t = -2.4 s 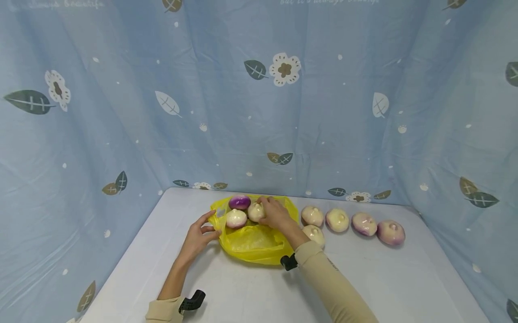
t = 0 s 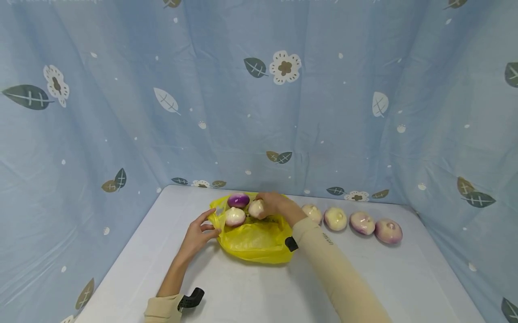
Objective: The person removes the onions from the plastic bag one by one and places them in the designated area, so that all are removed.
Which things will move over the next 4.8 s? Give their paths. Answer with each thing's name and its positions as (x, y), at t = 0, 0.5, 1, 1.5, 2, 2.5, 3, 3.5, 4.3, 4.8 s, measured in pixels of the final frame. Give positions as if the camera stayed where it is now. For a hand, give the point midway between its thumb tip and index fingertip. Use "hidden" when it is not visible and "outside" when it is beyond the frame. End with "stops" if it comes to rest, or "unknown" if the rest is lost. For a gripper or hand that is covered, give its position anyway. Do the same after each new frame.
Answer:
white and purple onion: (257, 209) (263, 204) (273, 201) (286, 206) (304, 211) (320, 216) (331, 225) (335, 230) (337, 238) (336, 238)
right hand: (255, 210) (260, 204) (271, 203) (283, 209) (303, 215) (320, 219) (330, 229) (337, 235) (337, 243) (337, 242)

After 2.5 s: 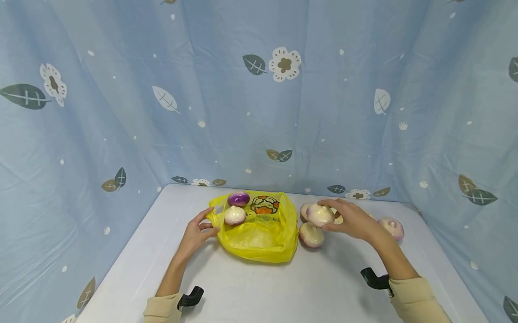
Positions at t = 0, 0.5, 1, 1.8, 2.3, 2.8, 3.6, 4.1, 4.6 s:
white and purple onion: (321, 214) (331, 223) (336, 229) (337, 237) stops
right hand: (320, 218) (331, 228) (337, 234) (338, 241) (338, 241) (341, 240) (335, 229) (319, 221) (294, 212)

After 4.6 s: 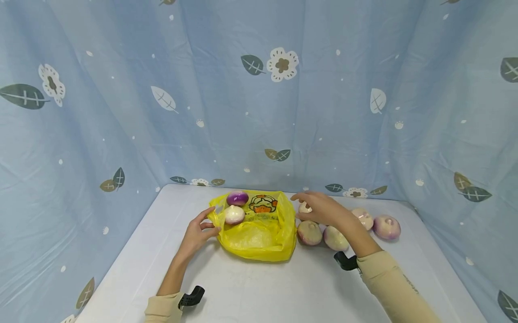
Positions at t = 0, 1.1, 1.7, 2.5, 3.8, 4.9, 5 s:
right hand: (292, 211) (253, 211) (239, 210) (230, 216) stops

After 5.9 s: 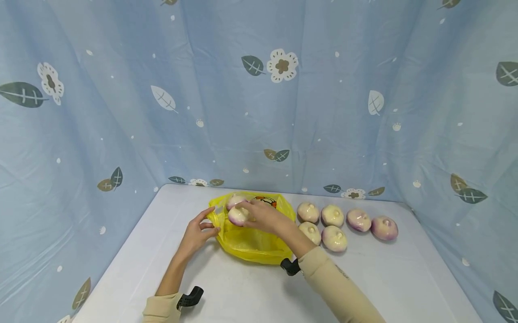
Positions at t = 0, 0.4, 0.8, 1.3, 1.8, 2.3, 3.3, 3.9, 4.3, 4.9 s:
white and purple onion: (239, 214) (246, 215) (256, 213) (271, 213) (286, 212) (302, 214) (339, 224) (350, 230) (355, 234) (360, 238)
right hand: (237, 218) (243, 219) (253, 217) (269, 217) (285, 216) (303, 218) (343, 228) (355, 236) (359, 239) (362, 243)

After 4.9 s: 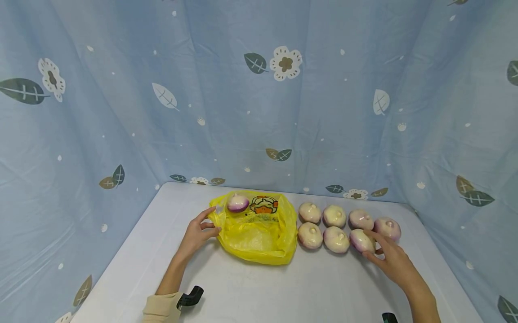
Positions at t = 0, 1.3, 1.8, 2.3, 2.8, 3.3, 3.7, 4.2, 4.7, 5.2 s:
right hand: (364, 244) (366, 247) (367, 246) (360, 231) (341, 217) (311, 205) (290, 205) (266, 206) (251, 206) (241, 209)

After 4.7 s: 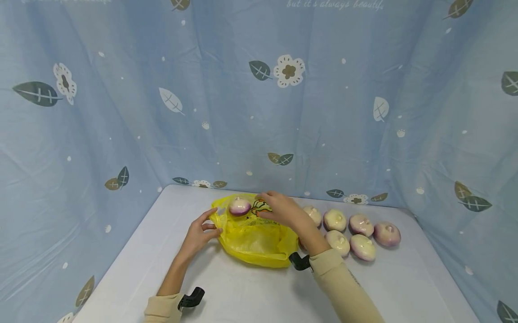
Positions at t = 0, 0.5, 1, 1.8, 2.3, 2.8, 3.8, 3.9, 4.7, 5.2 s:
right hand: (253, 209) (243, 211) (238, 213) (236, 213) (235, 212) (236, 211) (235, 214) (235, 214) (236, 213) (241, 213)

